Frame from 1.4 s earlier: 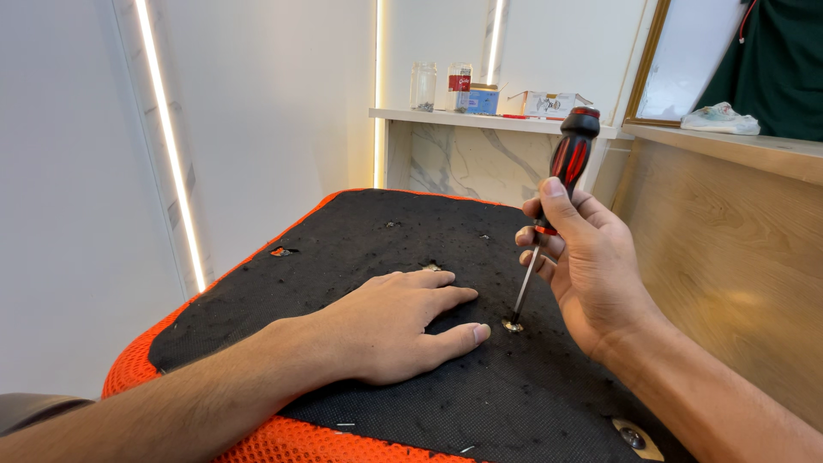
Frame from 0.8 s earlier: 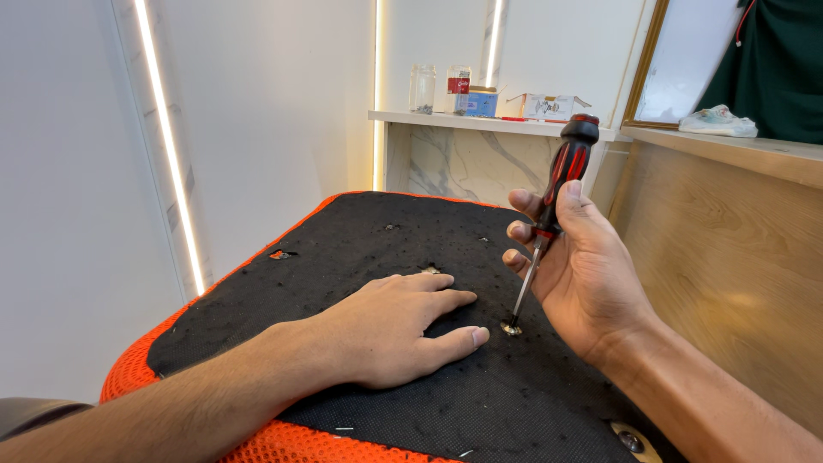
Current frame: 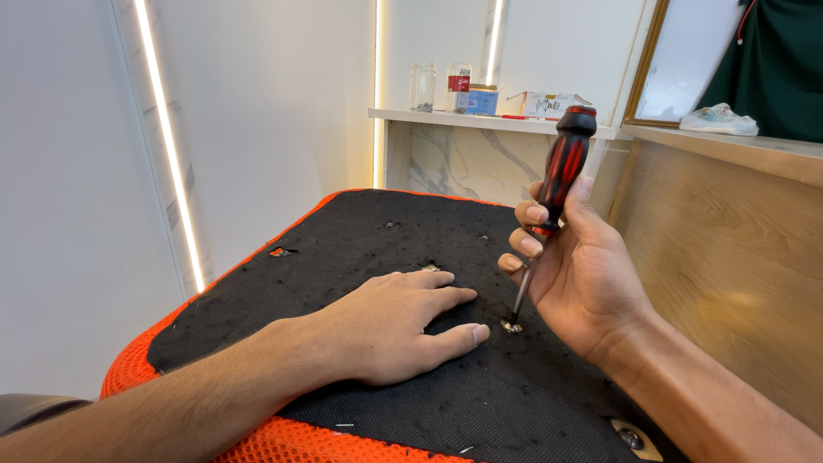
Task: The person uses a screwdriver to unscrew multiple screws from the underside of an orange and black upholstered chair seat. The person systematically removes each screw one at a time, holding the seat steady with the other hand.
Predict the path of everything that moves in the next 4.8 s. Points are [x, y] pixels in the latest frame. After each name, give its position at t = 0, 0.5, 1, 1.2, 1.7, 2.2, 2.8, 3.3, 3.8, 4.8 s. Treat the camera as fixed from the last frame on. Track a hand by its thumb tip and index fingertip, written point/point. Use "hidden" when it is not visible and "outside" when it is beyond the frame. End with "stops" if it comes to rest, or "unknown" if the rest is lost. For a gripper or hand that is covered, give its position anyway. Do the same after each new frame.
red and black screwdriver: [550, 208] [556, 211] [541, 211] [546, 212] [556, 219] [563, 215] [568, 219] [549, 220] stops
left hand: [478, 334]/[463, 296] [478, 334]/[463, 296] [478, 334]/[464, 298] [478, 335]/[463, 296] [477, 334]/[462, 297] [478, 334]/[462, 297] [474, 334]/[460, 298] [472, 333]/[459, 298] [468, 332]/[455, 297] outside/[485, 323]
right hand: [591, 176]/[540, 194] [604, 173]/[545, 199] [581, 173]/[526, 191] [586, 175]/[526, 191] [583, 180]/[539, 189] [563, 179]/[582, 147] [571, 175]/[604, 94] [546, 203]/[573, 106] [550, 194]/[588, 108] [532, 213]/[583, 108]

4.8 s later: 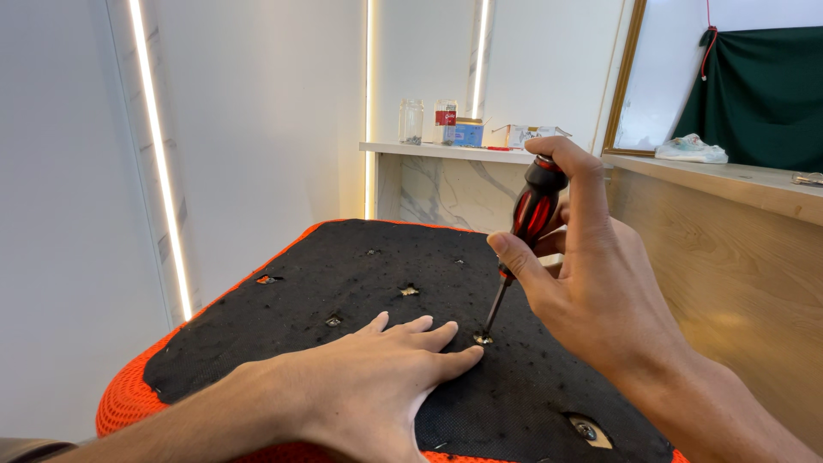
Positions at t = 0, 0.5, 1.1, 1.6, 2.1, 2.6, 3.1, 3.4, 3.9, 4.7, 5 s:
red and black screwdriver: [518, 246] [511, 247] [531, 246] [522, 245] [523, 250] [528, 250] [522, 248] [544, 252] [490, 251] [494, 252] [528, 247]
left hand: outside/[467, 343] [448, 397]/[448, 335] [438, 358]/[430, 315] [434, 352]/[427, 314] stops
right hand: [503, 239]/[542, 146] [499, 233]/[533, 151] [514, 232]/[562, 149] [507, 225]/[542, 128] [507, 243]/[549, 152] [534, 235]/[576, 173] [506, 237]/[546, 146] [548, 227]/[588, 160] [469, 258]/[491, 167] [474, 248]/[498, 157] [519, 229]/[556, 151]

